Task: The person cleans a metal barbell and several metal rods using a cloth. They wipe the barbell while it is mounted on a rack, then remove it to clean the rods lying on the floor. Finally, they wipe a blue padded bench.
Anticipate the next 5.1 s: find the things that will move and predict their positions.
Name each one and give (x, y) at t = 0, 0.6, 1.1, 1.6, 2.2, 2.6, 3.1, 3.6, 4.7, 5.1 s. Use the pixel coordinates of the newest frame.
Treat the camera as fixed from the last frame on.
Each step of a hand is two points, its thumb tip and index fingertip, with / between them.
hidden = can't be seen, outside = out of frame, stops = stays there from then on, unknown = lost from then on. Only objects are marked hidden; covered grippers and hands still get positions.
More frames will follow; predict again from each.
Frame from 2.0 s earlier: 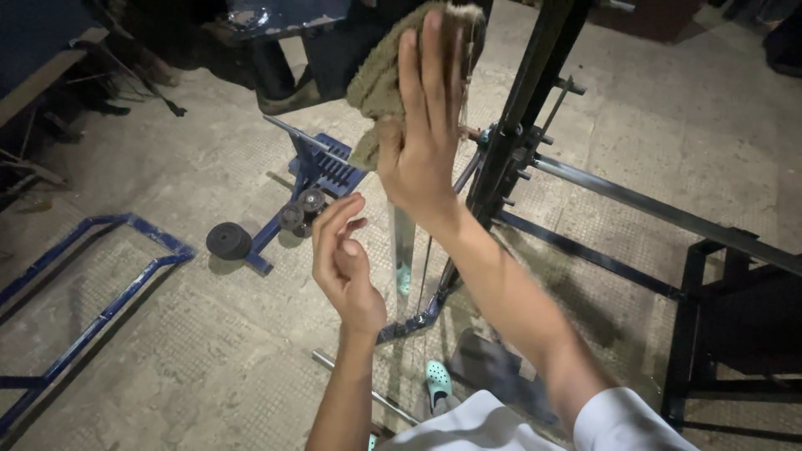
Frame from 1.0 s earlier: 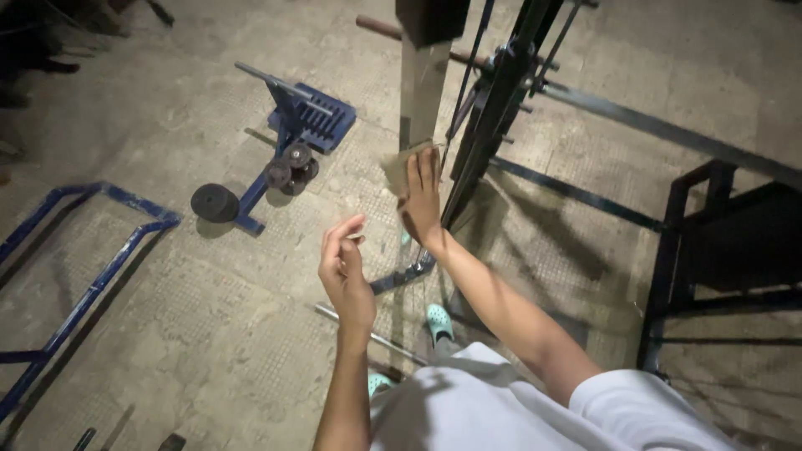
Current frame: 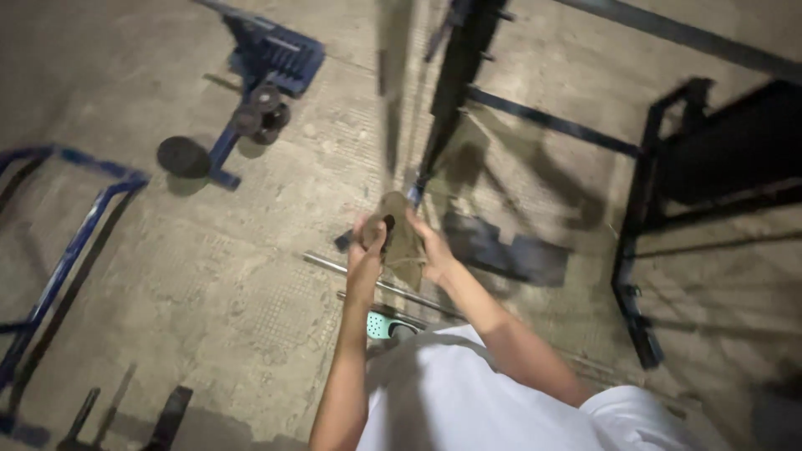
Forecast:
olive-brown cleaning cloth: (397, 236) (523, 305) (636, 418) outside outside outside outside outside outside outside
left hand: (380, 225)/(363, 211) (514, 301)/(522, 303) (644, 397)/(618, 406) outside outside outside outside outside outside outside
right hand: (412, 210)/(394, 213) (529, 305)/(529, 290) (665, 426)/(649, 406) outside outside outside outside outside outside outside

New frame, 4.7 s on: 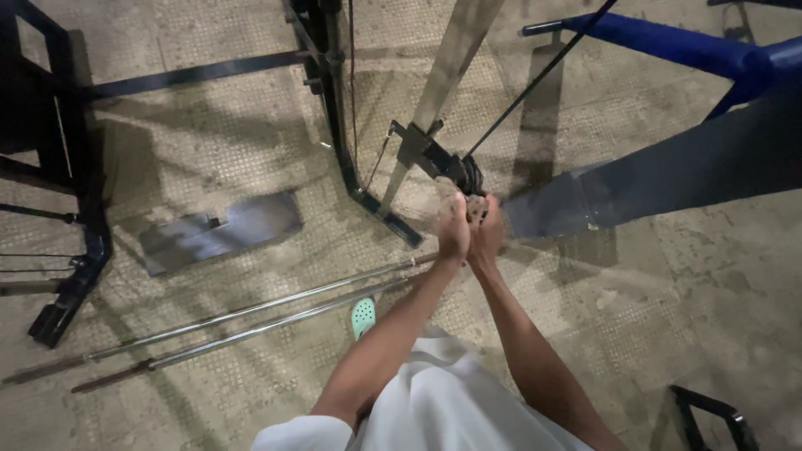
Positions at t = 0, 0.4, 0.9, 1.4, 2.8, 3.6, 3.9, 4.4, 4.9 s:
olive-brown cleaning cloth: (454, 210) (447, 198) (443, 191) (455, 186) (443, 210) (438, 233) (425, 251) (497, 234) (470, 221)
black swivel cable pulley: (469, 179) (468, 180) (474, 177) (474, 176) (465, 187) (457, 195) (454, 203) (475, 183) (475, 191)
left hand: (456, 198)/(463, 198) (443, 183)/(460, 199) (449, 181)/(436, 183) (460, 191)/(474, 200) (451, 212)/(446, 199) (441, 227)/(449, 241) (426, 238)/(437, 238) (504, 230)/(499, 220) (474, 204)/(456, 184)
right hand: (478, 199)/(479, 196) (478, 204)/(480, 200) (480, 203)/(487, 193) (479, 203)/(487, 194) (482, 209)/(489, 198) (484, 211)/(480, 207) (478, 222)/(468, 214) (509, 242)/(503, 232) (467, 219)/(463, 209)

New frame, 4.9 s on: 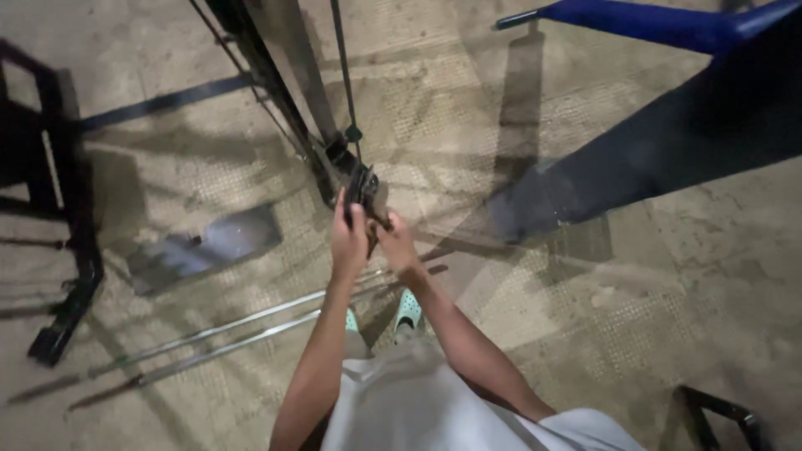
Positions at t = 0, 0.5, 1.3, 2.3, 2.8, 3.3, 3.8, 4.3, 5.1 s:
olive-brown cleaning cloth: (377, 223) (386, 207) (385, 207) (378, 224) (411, 251) (334, 265) (323, 187) (332, 148) (341, 161)
black swivel cable pulley: (361, 192) (365, 185) (365, 189) (373, 192) (377, 194) (371, 201) (352, 195) (344, 200) (339, 197)
left hand: (359, 205)/(347, 187) (363, 201)/(341, 180) (342, 193)/(352, 180) (351, 190)/(360, 184) (365, 202)/(362, 188) (345, 241)/(359, 220) (316, 191)/(327, 179) (345, 140)/(308, 130) (332, 154)/(329, 160)
right hand: (372, 222)/(371, 212) (381, 201)/(380, 192) (388, 196)/(389, 183) (368, 243)/(366, 224) (423, 231)/(423, 223) (352, 244)/(351, 230) (344, 151)/(341, 145) (332, 173)/(330, 168) (327, 181)/(329, 178)

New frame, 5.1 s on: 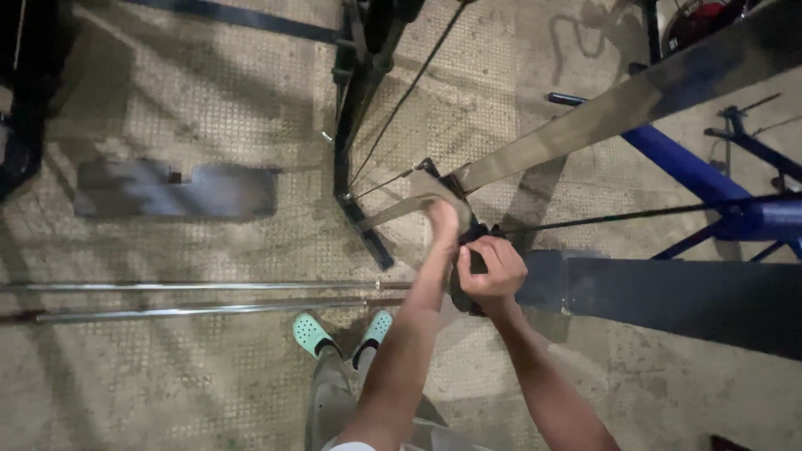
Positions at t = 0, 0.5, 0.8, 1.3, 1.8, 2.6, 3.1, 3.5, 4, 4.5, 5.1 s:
olive-brown cleaning cloth: (436, 197) (427, 199) (432, 195) (427, 192) (422, 191) (683, 98) (477, 175) (674, 99) (519, 174) (536, 152) (441, 194)
black swivel cable pulley: (471, 267) (478, 267) (475, 266) (476, 266) (480, 271) (493, 276) (495, 280) (494, 278) (495, 270) stops
left hand: (433, 188)/(419, 188) (427, 201)/(439, 207) (428, 194)/(438, 198) (432, 195)/(441, 203) (427, 205)/(434, 204) (677, 106)/(698, 29) (477, 170)/(464, 143) (681, 111)/(652, 35) (538, 180)/(514, 138) (557, 159)/(528, 114) (442, 190)/(443, 186)
right hand: (466, 245)/(471, 246) (462, 250)/(468, 251) (463, 248)/(472, 250) (461, 247)/(467, 249) (466, 254)/(473, 244) (466, 261)/(475, 253) (468, 262)/(478, 260) (467, 261)/(476, 255) (470, 250)/(479, 260) (469, 253)/(479, 258) (481, 243)/(489, 247)

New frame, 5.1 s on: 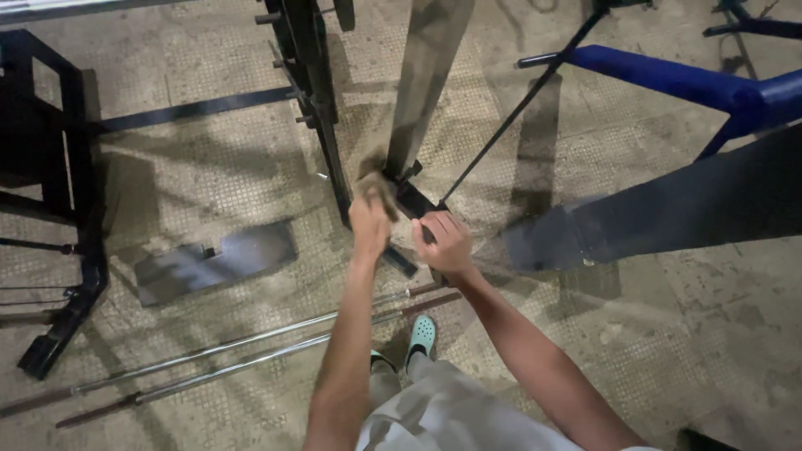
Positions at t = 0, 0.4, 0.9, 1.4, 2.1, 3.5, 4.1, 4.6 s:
olive-brown cleaning cloth: (375, 190) (413, 202) (408, 203) (402, 216) (371, 246) (399, 196) (413, 183) (413, 178)
black swivel cable pulley: (439, 239) (438, 235) (435, 237) (430, 239) (438, 232) hidden hidden (487, 227)
left hand: (371, 186)/(377, 183) (415, 219)/(411, 198) (425, 237)/(429, 221) (411, 234)/(422, 225) (346, 255)/(362, 240) (411, 204)/(396, 183) (409, 189)/(396, 175) (400, 183)/(399, 170)
right hand: (416, 221)/(423, 223) (414, 226)/(421, 224) (408, 226)/(415, 221) (406, 224)/(411, 220) (423, 207)/(429, 199) (401, 205)/(408, 194) (426, 183)/(436, 181) (421, 186)/(424, 175)

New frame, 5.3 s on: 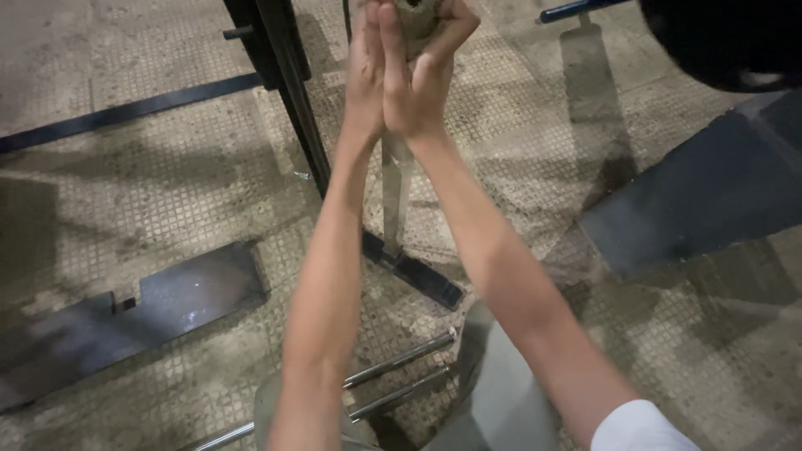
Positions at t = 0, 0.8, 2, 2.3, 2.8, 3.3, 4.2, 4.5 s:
olive-brown cleaning cloth: (417, 21) (422, 167) (410, 160) (424, 150) (395, 279) (402, 297) (403, 269) (399, 265)
left hand: (378, 32)/(395, 9) (404, 171)/(417, 188) (400, 166)/(402, 150) (404, 168)/(404, 152) (390, 269)/(383, 273) (400, 281)/(391, 275) (400, 303)/(397, 279) (403, 301)/(398, 276)
right hand: (387, 26)/(434, 1) (408, 173)/(441, 144) (412, 169)/(426, 152) (409, 158)/(417, 149) (406, 274)/(405, 289) (417, 281)/(397, 286) (410, 278)/(406, 262) (405, 271)/(400, 259)

